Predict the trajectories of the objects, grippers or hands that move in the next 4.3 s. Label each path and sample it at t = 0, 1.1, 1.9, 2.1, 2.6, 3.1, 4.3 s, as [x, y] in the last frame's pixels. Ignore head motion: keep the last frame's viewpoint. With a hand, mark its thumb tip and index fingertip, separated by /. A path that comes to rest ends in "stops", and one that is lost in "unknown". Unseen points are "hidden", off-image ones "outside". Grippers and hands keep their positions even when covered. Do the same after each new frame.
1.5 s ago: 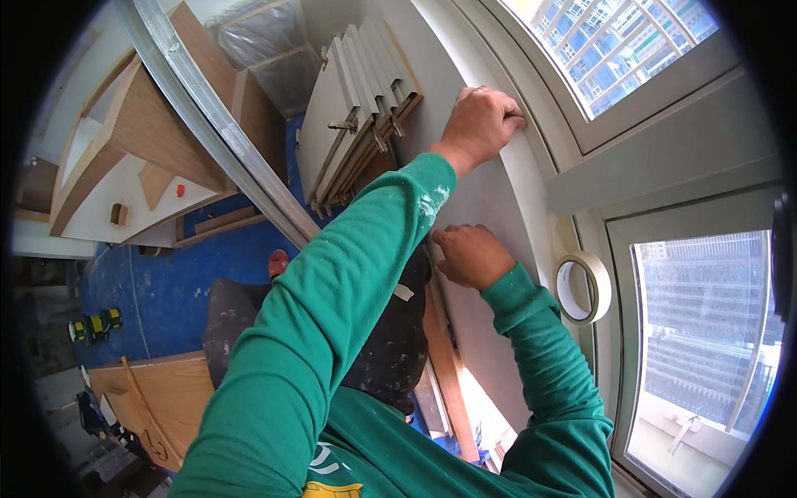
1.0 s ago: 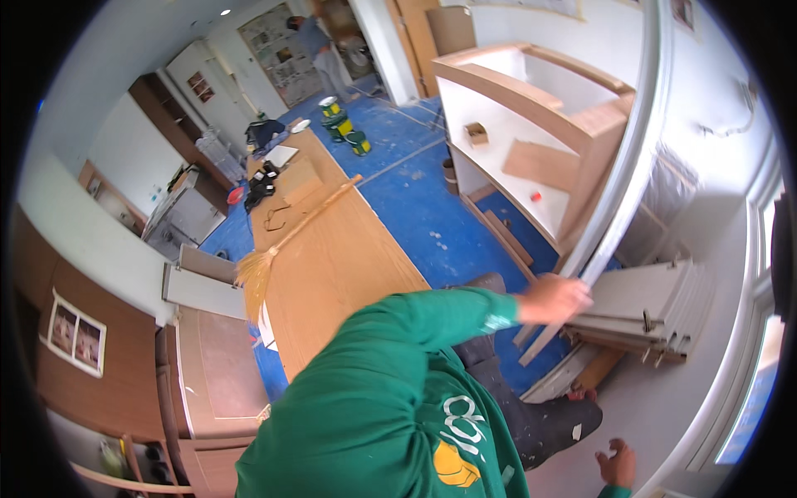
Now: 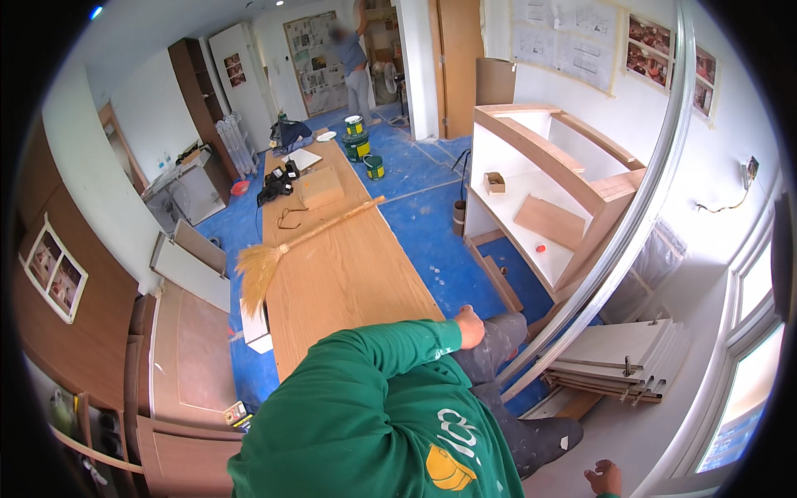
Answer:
left hand: [466, 338]/[465, 336] [464, 344]/[465, 343] [372, 270]/[373, 261] [501, 319]/[507, 312] [653, 472]/[667, 460] [662, 463]/[674, 454] [672, 456]/[671, 453]
right hand: [586, 473]/[598, 463] [581, 477]/[593, 468] [573, 479]/[589, 468] [575, 481]/[589, 473] [580, 458]/[592, 446] [573, 472]/[587, 462] [577, 469]/[586, 468]

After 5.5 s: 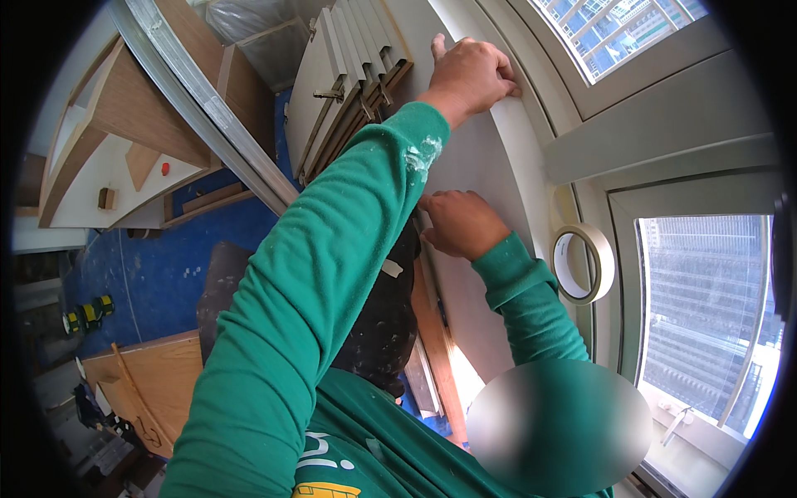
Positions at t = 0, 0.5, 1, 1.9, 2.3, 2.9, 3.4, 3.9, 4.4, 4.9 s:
left hand: [517, 95]/[500, 85] [505, 67]/[497, 56] [501, 79]/[499, 74] [488, 44]/[492, 51] [494, 50]/[494, 54] [486, 34]/[486, 41] [489, 35]/[489, 42] [485, 32]/[485, 39] [488, 35]/[489, 42] [495, 47]/[492, 48]

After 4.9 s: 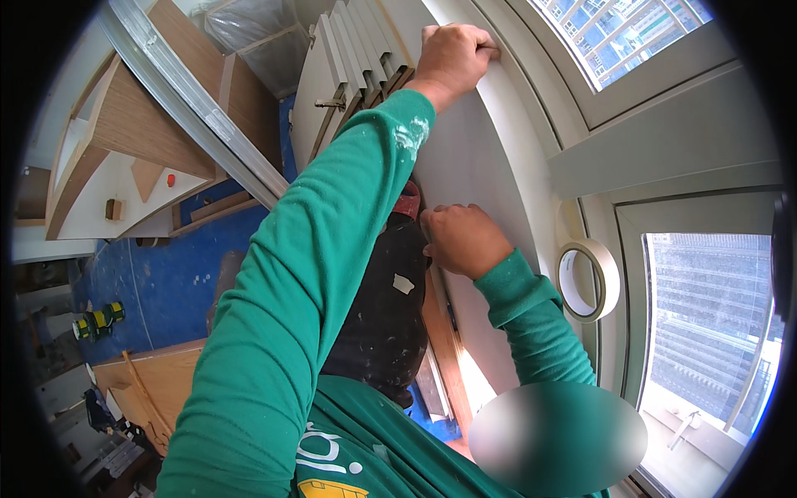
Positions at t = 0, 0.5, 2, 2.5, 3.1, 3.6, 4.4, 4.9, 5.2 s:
left hand: [495, 49]/[493, 50] [492, 44]/[496, 52] [482, 51]/[492, 56] [481, 61]/[488, 62] [481, 57]/[487, 57] [473, 55]/[474, 52] [493, 52]/[492, 51] stops

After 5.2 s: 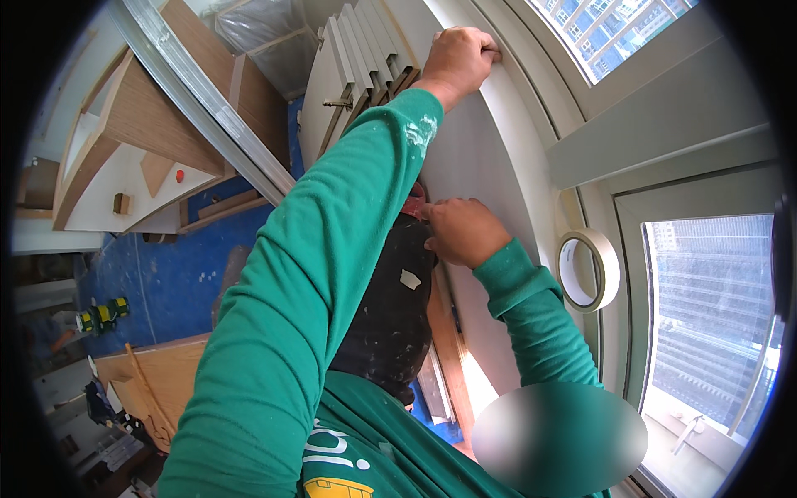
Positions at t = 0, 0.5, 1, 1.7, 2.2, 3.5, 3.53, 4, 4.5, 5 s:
paintbrush with blue and yellow handle: hidden hidden hidden hidden hidden hidden hidden [268, 447] [244, 437] [129, 211]
left hand: [498, 52]/[495, 48] [497, 52]/[495, 49] [496, 55]/[495, 54] [523, 74]/[496, 60] [511, 12]/[470, 8] [245, 314]/[243, 292] [241, 313]/[238, 291] [221, 425]/[220, 422] [264, 431]/[262, 430] [157, 232]/[155, 221]
right hand: [435, 247]/[435, 225] [435, 245]/[436, 223] [435, 247]/[435, 223] [432, 243]/[429, 219] [432, 247]/[437, 226] [440, 358]/[447, 341] [442, 354]/[447, 336] [330, 250]/[325, 239] [335, 233]/[334, 222] [307, 230]/[308, 217]

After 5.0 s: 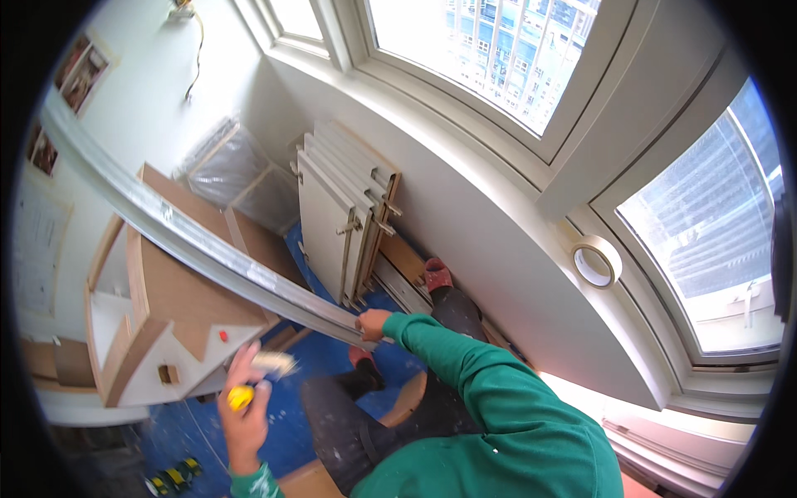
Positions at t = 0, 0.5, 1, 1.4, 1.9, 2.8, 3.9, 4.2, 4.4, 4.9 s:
paintbrush with blue and yellow handle: [257, 380] [455, 154] [358, 102] [312, 113] [411, 138] [421, 145] [430, 144] stops
left hand: [268, 390]/[264, 382] [457, 170]/[453, 154] [343, 96]/[339, 90] [316, 89]/[311, 84] [443, 127]/[427, 126] [450, 136]/[439, 130] [454, 141]/[437, 130] [440, 138]/[433, 132] [446, 142]/[434, 134] [449, 137]/[434, 129]
right hand: [368, 341]/[363, 331] [357, 341]/[354, 336] [351, 344]/[346, 335] [352, 340]/[350, 334] [355, 339]/[353, 335] [345, 345]/[342, 339] [345, 342]/[341, 337] stops

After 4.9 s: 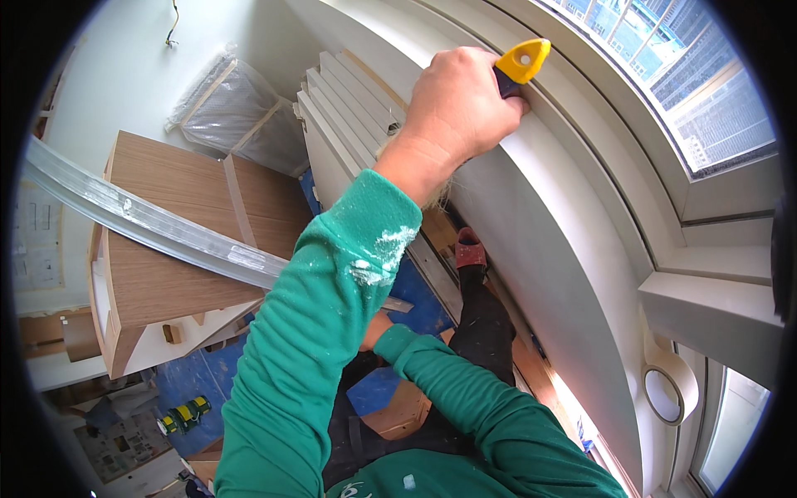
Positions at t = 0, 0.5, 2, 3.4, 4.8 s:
paintbrush with blue and yellow handle: [483, 112] [472, 104] [479, 103] [471, 98] [484, 99]
left hand: [520, 105]/[496, 85] [521, 107]/[515, 86] [539, 113]/[519, 84] [518, 112]/[521, 87] [540, 111]/[526, 78]

